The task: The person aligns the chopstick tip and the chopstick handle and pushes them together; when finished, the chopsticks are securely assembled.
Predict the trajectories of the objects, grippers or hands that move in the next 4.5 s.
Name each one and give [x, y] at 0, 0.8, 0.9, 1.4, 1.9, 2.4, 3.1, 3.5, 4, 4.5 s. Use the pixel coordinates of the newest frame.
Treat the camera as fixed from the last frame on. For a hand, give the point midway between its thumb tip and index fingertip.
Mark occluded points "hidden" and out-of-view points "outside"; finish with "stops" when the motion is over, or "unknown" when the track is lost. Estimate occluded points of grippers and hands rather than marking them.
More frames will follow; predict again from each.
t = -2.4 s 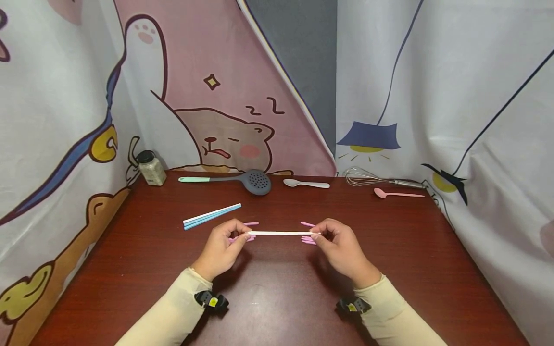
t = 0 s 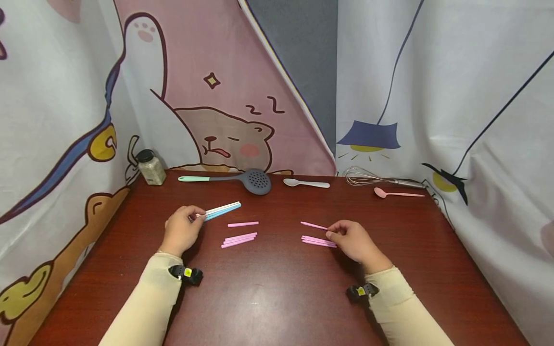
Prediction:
pink chopstick handle: [243, 224] [244, 224] [244, 224] [244, 225] [245, 228] [246, 234] [254, 236] [262, 230] stops
pink chopstick tip: [315, 226] [316, 226] [316, 227] [315, 229] [316, 230] [314, 236] [313, 231] [298, 229] stops
left hand: [209, 216] [238, 227] [238, 228] [240, 231] [241, 238] [240, 238] [247, 237] [253, 232] stops
right hand: [334, 233] [334, 232] [334, 233] [333, 238] [331, 242] [333, 243] [333, 236] [320, 234] stops

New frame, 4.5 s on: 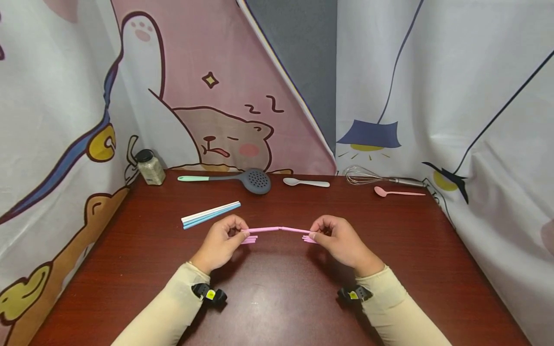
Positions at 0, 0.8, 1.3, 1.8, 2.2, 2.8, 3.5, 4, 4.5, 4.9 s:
pink chopstick handle: [262, 230] [262, 231] [264, 234] [263, 230] [263, 233] [254, 227] [219, 215] [211, 222] [205, 222] [203, 224]
pink chopstick tip: [295, 230] [294, 232] [294, 235] [295, 230] [294, 231] [289, 228] [248, 212] [240, 217] [233, 214] [232, 214]
left hand: [254, 233] [254, 232] [255, 235] [255, 232] [255, 234] [245, 228] [211, 217] [202, 226] [196, 228] [206, 227]

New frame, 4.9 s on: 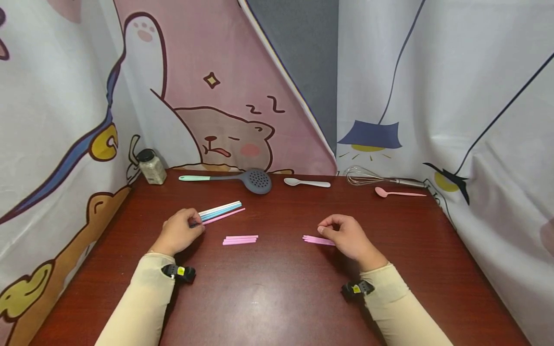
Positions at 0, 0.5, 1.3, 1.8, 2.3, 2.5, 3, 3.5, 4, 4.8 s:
pink chopstick handle: [241, 236] [241, 236] [243, 239] [256, 236] [265, 235] [266, 236] [266, 234] [265, 236] [259, 232] [231, 224]
pink chopstick tip: [317, 238] [317, 238] [317, 238] [304, 233] [297, 236] [297, 237] [298, 234] [294, 236] [293, 233] [260, 223]
left hand: [207, 227] [237, 237] [239, 241] [250, 238] [257, 238] [258, 238] [258, 237] [257, 238] [250, 233] [226, 226]
right hand: [326, 230] [331, 241] [336, 245] [324, 240] [316, 240] [315, 240] [314, 237] [312, 240] [312, 236] [328, 240]

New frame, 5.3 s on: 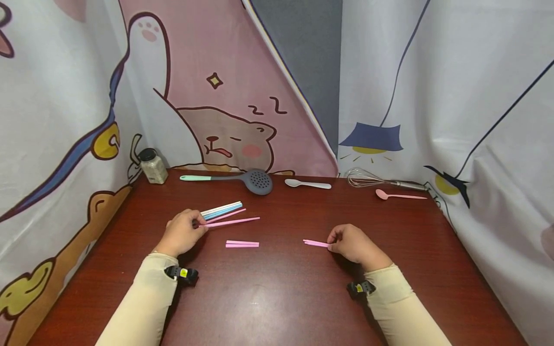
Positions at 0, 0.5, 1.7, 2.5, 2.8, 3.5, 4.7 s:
pink chopstick handle: [218, 224] [210, 226] [206, 228] stops
pink chopstick tip: [247, 220] [238, 219] stops
pink chopstick handle: [242, 242] [242, 242] [245, 242] [250, 246] [260, 240] [267, 238] [266, 232]
pink chopstick tip: [318, 242] [318, 242] [316, 241] [307, 233] [298, 237] [299, 238] [298, 232]
left hand: [211, 227] [203, 232] [239, 243] [247, 245] [255, 242] [260, 241] [257, 234]
right hand: [336, 248] [337, 249] [335, 248] [324, 240] [318, 241] [317, 242] [318, 234]

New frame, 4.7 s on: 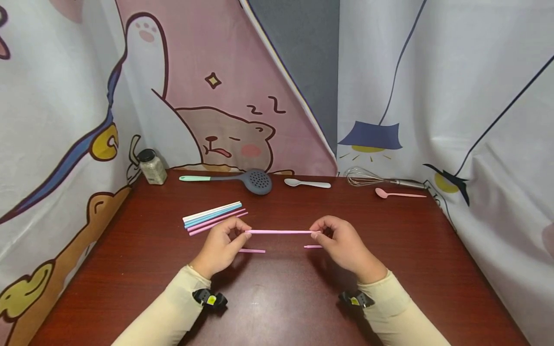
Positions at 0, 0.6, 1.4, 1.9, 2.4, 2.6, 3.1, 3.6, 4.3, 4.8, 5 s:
pink chopstick handle: [265, 232] [261, 232] [226, 229] [213, 230] [210, 229] [209, 230] stops
pink chopstick tip: [298, 232] [293, 231] [256, 226] [242, 222] stops
pink chopstick handle: [250, 251] [250, 251] [250, 251] [250, 251] [250, 251] [250, 251] [249, 250] [249, 253] [265, 239] [267, 237] [268, 235]
pink chopstick tip: [314, 247] [314, 247] [314, 247] [314, 247] [314, 247] [314, 247] [317, 246] [318, 251] [300, 238] stops
left hand: [256, 234] [253, 233] [219, 231] [204, 236] [207, 236] [225, 240] [243, 251] [242, 253] [256, 242] stops
right hand: [318, 234] [315, 233] [318, 232] [322, 230] [326, 231] [328, 239] [333, 249] [335, 252] [318, 242] stops

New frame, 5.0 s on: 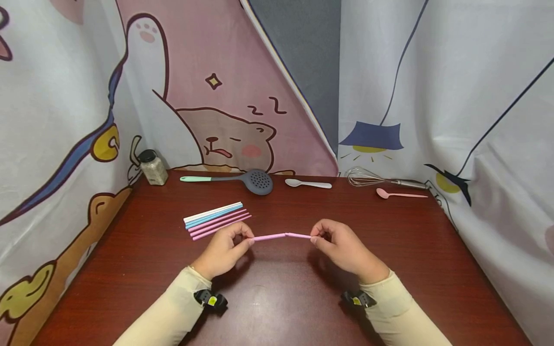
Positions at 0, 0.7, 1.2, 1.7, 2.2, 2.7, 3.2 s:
pink chopstick handle: [268, 236] [268, 238] [268, 234] [267, 231] [267, 233] [266, 233] [241, 225]
pink chopstick tip: [300, 235] [300, 238] [301, 233] [301, 229] [300, 231] [299, 231] [270, 223]
left hand: [259, 242] [259, 241] [258, 236] [257, 233] [257, 235] [256, 234] [236, 228]
right hand: [318, 240] [319, 241] [318, 236] [319, 230] stops

